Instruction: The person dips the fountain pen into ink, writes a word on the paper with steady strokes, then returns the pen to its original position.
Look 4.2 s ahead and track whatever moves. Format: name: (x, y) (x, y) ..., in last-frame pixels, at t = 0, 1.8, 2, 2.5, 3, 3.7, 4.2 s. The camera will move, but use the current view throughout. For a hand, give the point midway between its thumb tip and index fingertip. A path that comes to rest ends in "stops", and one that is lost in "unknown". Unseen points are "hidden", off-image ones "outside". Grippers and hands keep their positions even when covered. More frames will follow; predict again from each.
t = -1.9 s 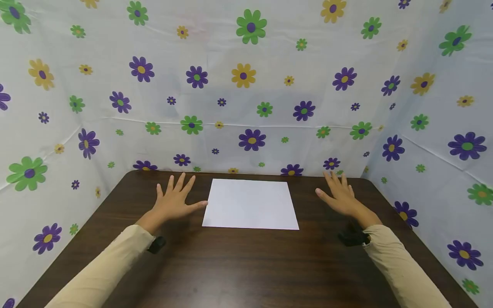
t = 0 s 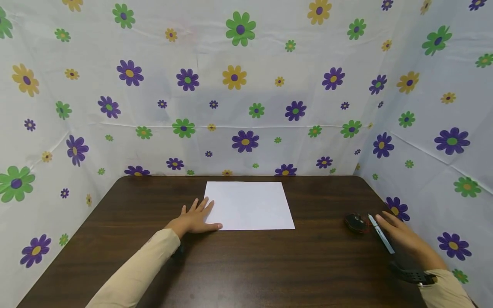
light blue fountain pen: (381, 234) (380, 232) (378, 228) (373, 220) (380, 210) (386, 216) (387, 216)
right hand: (384, 216) (379, 225) (380, 220) (372, 209) (375, 212) (370, 213) (369, 214)

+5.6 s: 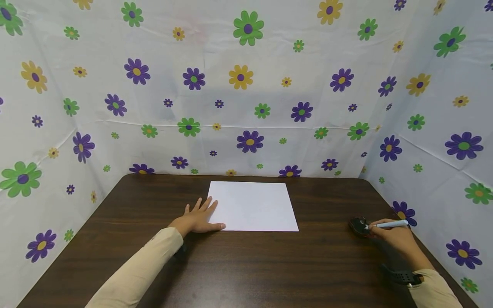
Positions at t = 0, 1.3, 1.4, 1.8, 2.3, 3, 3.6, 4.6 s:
light blue fountain pen: (389, 225) (383, 221) (382, 222) (385, 222) (383, 221) (360, 204) (291, 189) (256, 191)
right hand: (372, 229) (369, 228) (370, 228) (373, 231) (372, 230) (346, 207) (279, 193) (247, 196)

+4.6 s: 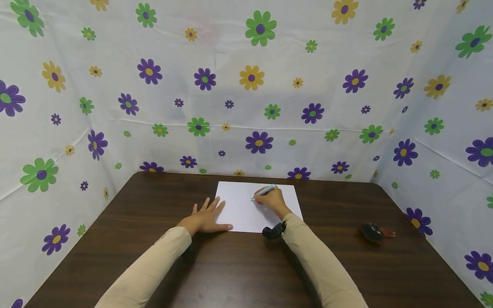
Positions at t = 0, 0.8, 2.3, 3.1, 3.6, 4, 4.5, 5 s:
light blue fountain pen: (264, 192) (262, 192) (277, 192) (277, 190) (270, 187) stops
right hand: (255, 198) (254, 198) (271, 199) (268, 195) (263, 191) stops

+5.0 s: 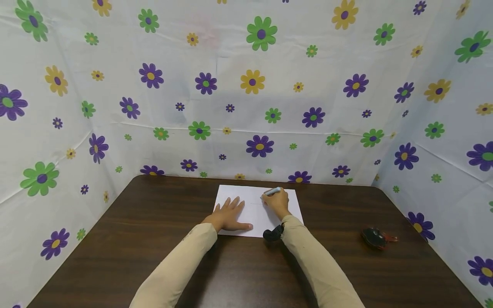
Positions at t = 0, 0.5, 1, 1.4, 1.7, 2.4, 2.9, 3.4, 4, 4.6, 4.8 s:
light blue fountain pen: (272, 192) (272, 192) (271, 193) (271, 196) (271, 198) (267, 206) (262, 210) (273, 201) stops
right hand: (264, 197) (264, 197) (264, 198) (263, 201) (263, 204) (259, 211) (254, 215) (263, 206) stops

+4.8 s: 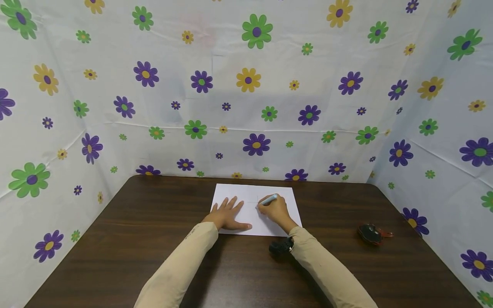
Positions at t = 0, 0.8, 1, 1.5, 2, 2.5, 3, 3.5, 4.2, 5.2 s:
light blue fountain pen: (267, 201) (259, 207) (260, 206) (273, 199) (270, 199) (271, 200) (274, 203) (277, 205) (278, 205) (314, 188)
right hand: (258, 207) (249, 213) (250, 211) (265, 205) (262, 205) (263, 206) (267, 210) (270, 214) (271, 216) (302, 193)

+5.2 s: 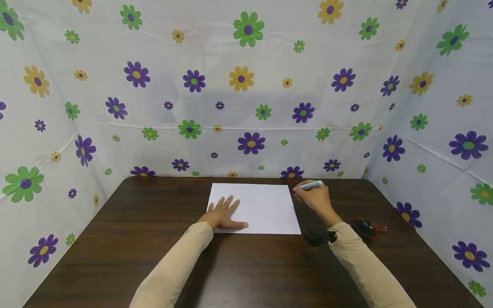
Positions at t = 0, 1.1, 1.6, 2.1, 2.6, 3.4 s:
light blue fountain pen: (309, 186) (396, 222) (405, 227) (397, 236) (397, 244) (394, 244)
right hand: (297, 191) (391, 215) (408, 215) (402, 225) (399, 238) (393, 237)

